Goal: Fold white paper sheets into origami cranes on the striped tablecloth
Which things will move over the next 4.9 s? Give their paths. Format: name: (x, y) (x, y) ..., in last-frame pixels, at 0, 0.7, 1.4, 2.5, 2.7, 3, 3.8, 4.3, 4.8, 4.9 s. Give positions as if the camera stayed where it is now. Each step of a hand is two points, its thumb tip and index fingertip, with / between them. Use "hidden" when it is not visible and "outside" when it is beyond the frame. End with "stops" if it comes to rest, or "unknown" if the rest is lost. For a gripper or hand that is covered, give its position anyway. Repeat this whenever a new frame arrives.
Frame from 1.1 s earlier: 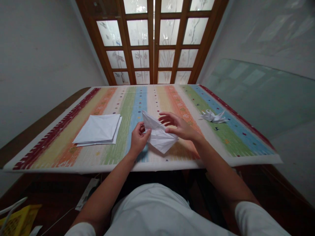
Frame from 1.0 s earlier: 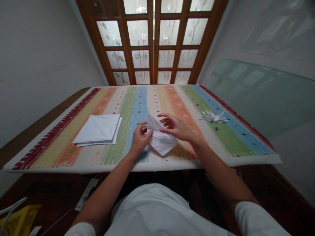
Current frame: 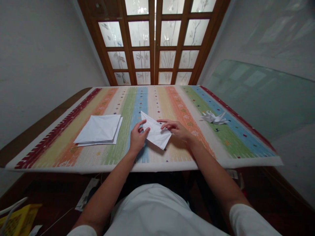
partly folded white paper: (156, 131) (151, 123) (160, 132) (164, 137) (165, 137) (161, 133) (155, 135) (157, 138) (156, 132) (155, 131)
left hand: (150, 128)/(147, 121) (148, 129)/(149, 124) (153, 136)/(155, 132) (159, 141)/(164, 130) (158, 145)/(162, 137) (156, 140)/(154, 137) (152, 140)/(150, 138) (153, 141)/(152, 138) (154, 137)/(150, 135) (153, 136)/(150, 131)
right hand: (164, 129)/(161, 131) (160, 130)/(160, 130) (160, 127)/(158, 128) (160, 130)/(160, 129) (161, 130)/(162, 128) (166, 129)/(161, 125) (163, 140)/(161, 137) (160, 149)/(157, 144) (159, 136)/(159, 130) (159, 135)/(159, 126)

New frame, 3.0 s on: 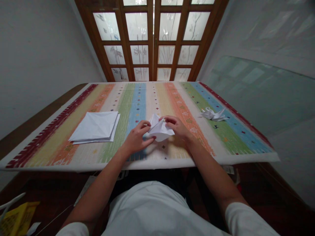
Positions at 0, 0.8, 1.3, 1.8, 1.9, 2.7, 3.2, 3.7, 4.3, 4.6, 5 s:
partly folded white paper: (159, 130) (153, 132) (155, 135) (154, 129) (154, 128) (155, 131) stops
left hand: (154, 138)/(152, 134) (150, 137)/(148, 135) (151, 138)/(150, 135) (152, 134)/(148, 132) (151, 133)/(148, 128) (153, 142)/(154, 139) (153, 140)/(152, 139) (150, 136)/(152, 134) (149, 136)/(152, 125) (150, 135)/(153, 133) (149, 136)/(151, 133)
right hand: (164, 126)/(160, 121) (161, 137)/(159, 134) (159, 146)/(155, 141) (157, 133)/(157, 126) (157, 132)/(158, 123) (159, 143)/(158, 138) (157, 134)/(159, 136) (157, 132)/(155, 126) (157, 130)/(154, 129) (157, 130)/(155, 129) (156, 131)/(157, 129)

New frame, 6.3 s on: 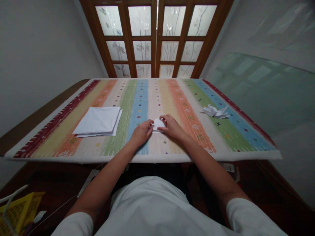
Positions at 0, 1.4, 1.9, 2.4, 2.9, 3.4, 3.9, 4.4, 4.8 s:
left hand: (151, 129)/(154, 126) (151, 130)/(155, 126) (152, 129)/(155, 127) (153, 132)/(153, 130) (155, 135)/(155, 126) (155, 136)/(154, 124) (155, 136)/(154, 124) (157, 136)/(155, 122) (158, 135)/(154, 121)
right hand: (158, 128)/(158, 122) (159, 126)/(156, 123) (159, 127)/(156, 129) (163, 125)/(162, 124) (162, 124)/(162, 125) (162, 122)/(161, 124) (160, 120)/(161, 116) (158, 119)/(162, 119) (156, 132)/(155, 116)

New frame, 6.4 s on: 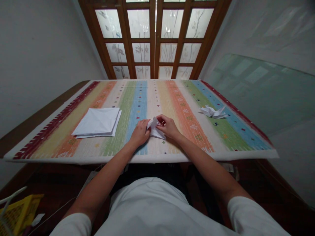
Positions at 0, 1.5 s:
left hand: (148, 128)/(152, 122) (146, 122)/(148, 124)
right hand: (156, 127)/(155, 122) (153, 132)/(153, 130)

